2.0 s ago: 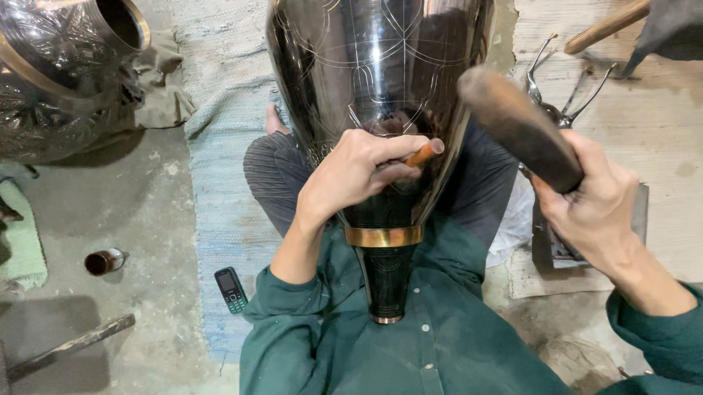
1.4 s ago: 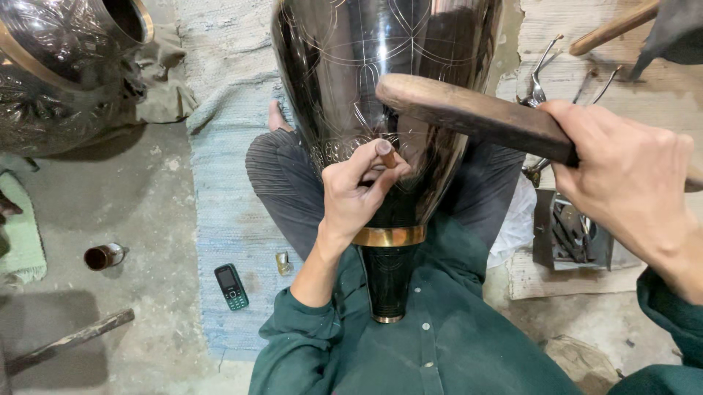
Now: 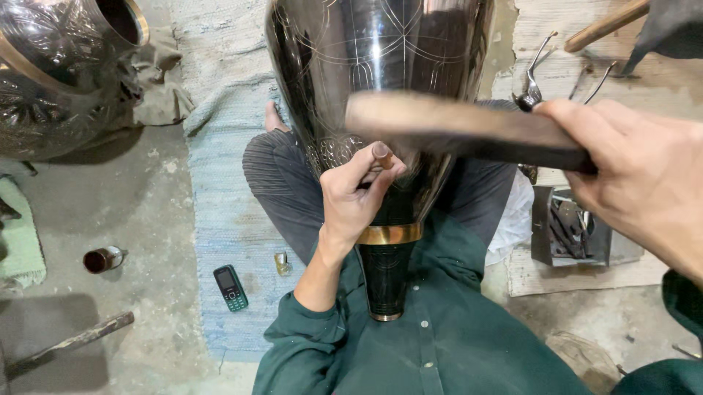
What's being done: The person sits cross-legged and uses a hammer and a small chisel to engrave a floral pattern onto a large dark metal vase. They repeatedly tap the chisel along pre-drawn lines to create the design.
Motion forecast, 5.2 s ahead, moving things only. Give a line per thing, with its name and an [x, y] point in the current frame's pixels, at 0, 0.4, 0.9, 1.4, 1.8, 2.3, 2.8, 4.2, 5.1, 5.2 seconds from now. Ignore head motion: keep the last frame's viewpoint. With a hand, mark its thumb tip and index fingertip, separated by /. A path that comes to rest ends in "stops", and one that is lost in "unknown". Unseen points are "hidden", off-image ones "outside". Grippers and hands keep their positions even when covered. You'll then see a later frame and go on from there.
flat wooden mallet stick: [500, 131] [483, 118] [512, 141] [523, 159] [513, 160] [563, 124] [517, 71] [550, 149] [542, 165] [566, 161]
small orange-handled chisel: [384, 160] [386, 163] [337, 149] [429, 108] [437, 115] [429, 110] [381, 112] [440, 119] [451, 126] [452, 127]
left hand: [396, 167]/[386, 155] [396, 167]/[387, 159] [365, 149]/[350, 138] [423, 130]/[441, 82] [431, 137]/[460, 87] [425, 129]/[442, 83] [398, 122]/[380, 95] [431, 142]/[452, 102] [434, 145]/[464, 116] [436, 144]/[466, 113]
right hand: [560, 152]/[553, 108] [554, 144]/[529, 95] [562, 175]/[557, 128] [493, 189]/[523, 163] [503, 185]/[534, 153] [560, 154]/[584, 107] [588, 114]/[547, 55] [559, 176]/[592, 139] [523, 186]/[556, 165] [526, 186]/[552, 161]

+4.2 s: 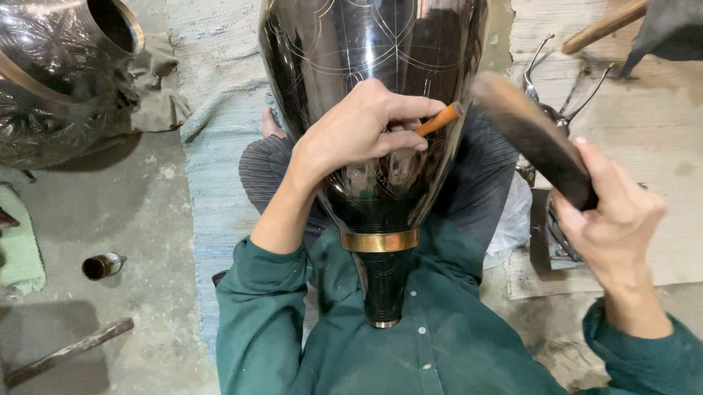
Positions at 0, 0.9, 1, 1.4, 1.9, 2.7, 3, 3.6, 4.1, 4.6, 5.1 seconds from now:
flat wooden mallet stick: [546, 151] [538, 168] [562, 163] [521, 135] [517, 82] [570, 105] [542, 111] [534, 104] [534, 104] [541, 81] [490, 60]
small orange-handled chisel: [435, 122] [447, 129] [448, 130] [371, 121] [373, 120] [421, 116] [413, 116] [390, 105] [410, 113] [389, 113] [362, 131]
left hand: [426, 145]/[447, 105] [430, 148]/[459, 119] [432, 147]/[461, 116] [392, 129]/[370, 94] [392, 129]/[368, 93] [417, 137]/[431, 94] [413, 140]/[419, 99] [401, 126]/[400, 82] [409, 132]/[413, 92] [397, 132]/[390, 91] [381, 136]/[364, 120]
right hand: [555, 179]/[587, 142] [520, 189]/[552, 168] [522, 189]/[548, 164] [532, 172]/[541, 125] [586, 103]/[559, 51] [585, 149]/[599, 95] [585, 149]/[578, 95] [579, 147]/[565, 89] [578, 131]/[578, 79] [591, 113]/[572, 56] [563, 74]/[512, 32]

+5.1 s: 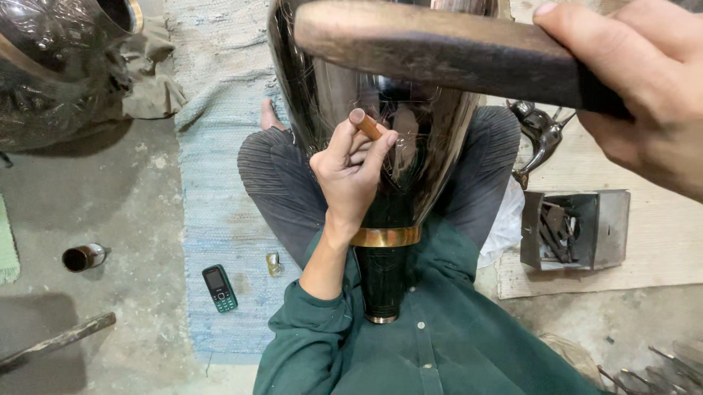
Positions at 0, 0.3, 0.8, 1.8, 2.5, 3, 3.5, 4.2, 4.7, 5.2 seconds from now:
flat wooden mallet stick: [511, 60] [496, 98] [525, 86] [572, 73] [537, 88] [502, 87] [489, 98] [541, 104] [595, 158] [513, 180]
small orange-handled chisel: [371, 128] [369, 144] [353, 122] [400, 114] [397, 119] [374, 135] [358, 148] [404, 122] [444, 137] [447, 133]
left hand: [391, 133]/[374, 116] [388, 140]/[373, 136] [381, 127]/[362, 106] [407, 135]/[405, 93] [407, 137]/[396, 96] [392, 140]/[373, 116] [383, 145]/[358, 133] [413, 137]/[404, 102] [436, 157]/[459, 121] [438, 154]/[464, 119]
right hand: [581, 78]/[537, 34] [545, 81]/[498, 31] [588, 107]/[550, 57] [591, 124]/[589, 62] [583, 111]/[562, 53] [579, 101]/[531, 49] [565, 98]/[501, 62] [602, 127]/[573, 71] [558, 195]/[593, 160] [520, 207]/[536, 177]

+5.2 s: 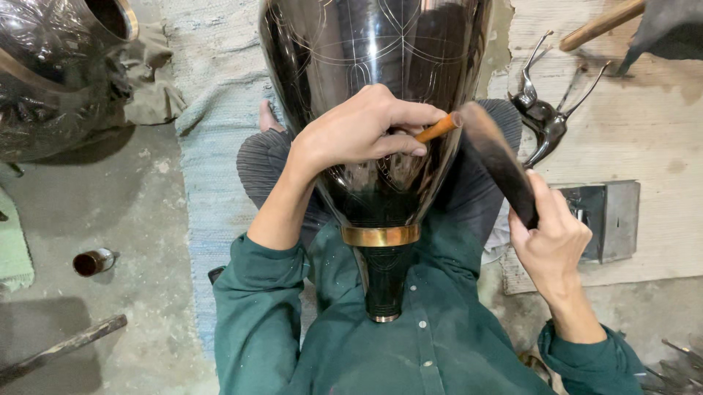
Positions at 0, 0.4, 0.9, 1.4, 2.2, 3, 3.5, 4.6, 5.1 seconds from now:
flat wooden mallet stick: [507, 176] [542, 169] [519, 149] [532, 86] [532, 76] [484, 104] [528, 84] [507, 115] [557, 84]
small orange-handled chisel: [435, 131] [439, 137] [382, 113] [390, 111] [383, 116] [364, 143] [392, 128] [391, 137] [391, 144]
left hand: [427, 152]/[452, 116] [428, 155]/[454, 125] [398, 129]/[393, 82] [395, 128]/[391, 83] [392, 134]/[380, 94] [381, 142]/[358, 124] [399, 145]/[396, 106] [401, 153]/[394, 119] [396, 154]/[391, 124]
right hand: [515, 202]/[531, 171] [538, 187]/[579, 168] [535, 182]/[539, 141] [586, 113]/[591, 64] [589, 120]/[559, 63] [549, 94]/[495, 59] [570, 117]/[552, 59] [568, 142]/[557, 76] [558, 139]/[576, 72]

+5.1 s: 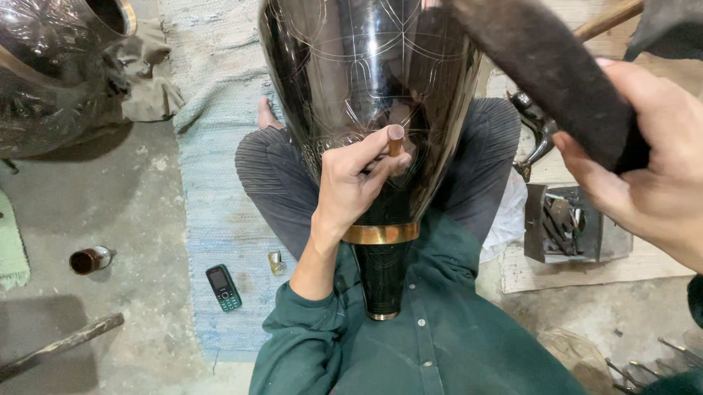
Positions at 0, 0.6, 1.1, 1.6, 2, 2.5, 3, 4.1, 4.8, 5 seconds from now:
flat wooden mallet stick: [566, 88] [514, 124] [524, 107] [525, 106] [507, 140] [526, 151] [597, 314] [616, 365] [563, 163] [497, 165]
small orange-handled chisel: [395, 146] [398, 149] [397, 148] [398, 153] [402, 159] [403, 162] [308, 150] [323, 151] [397, 116] [401, 117]
left hand: [401, 157]/[396, 126] [407, 159]/[399, 128] [407, 161]/[397, 136] [409, 166]/[400, 138] [411, 169]/[402, 145] [412, 174]/[403, 150] [332, 156]/[319, 148] [345, 157]/[335, 147] [408, 134]/[404, 93] [414, 133]/[412, 90]
right hand: [566, 143]/[586, 76] [577, 140]/[559, 82] [572, 160]/[544, 100] [569, 150]/[559, 91] [575, 167]/[546, 109] [584, 182]/[562, 124] [549, 303]/[565, 302] [528, 268]/[548, 279] [495, 211]/[509, 199] [482, 195]/[503, 181]

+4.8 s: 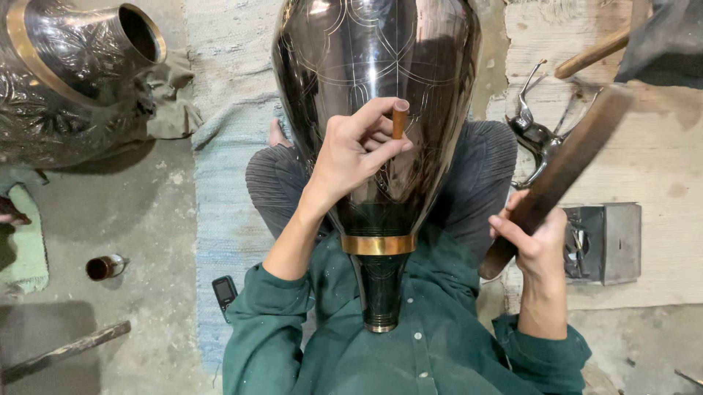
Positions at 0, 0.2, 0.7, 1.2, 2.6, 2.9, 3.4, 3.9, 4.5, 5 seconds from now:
flat wooden mallet stick: [560, 173] [498, 176] [582, 90] [528, 146] [511, 191] [531, 156] [513, 90] [537, 119] [543, 88] [532, 127]
small orange-handled chisel: [398, 124] [401, 125] [410, 125] [428, 135] [450, 154] [436, 137] [389, 136] [398, 122] [411, 122] [404, 119]
left hand: [408, 141]/[404, 103] [413, 140]/[411, 100] [417, 145]/[417, 103] [424, 156]/[439, 115] [440, 167]/[473, 142] [431, 156]/[452, 121] [403, 147]/[390, 127] [408, 137]/[399, 102] [413, 142]/[415, 100] [415, 140]/[414, 98]
right hand: [494, 220]/[508, 208] [483, 204]/[504, 191] [540, 149]/[549, 125] [545, 162]/[555, 133] [506, 194]/[531, 181] [521, 174]/[543, 149] [538, 119]/[521, 83] [554, 135]/[532, 88] [549, 126]/[550, 77] [553, 146]/[532, 105]

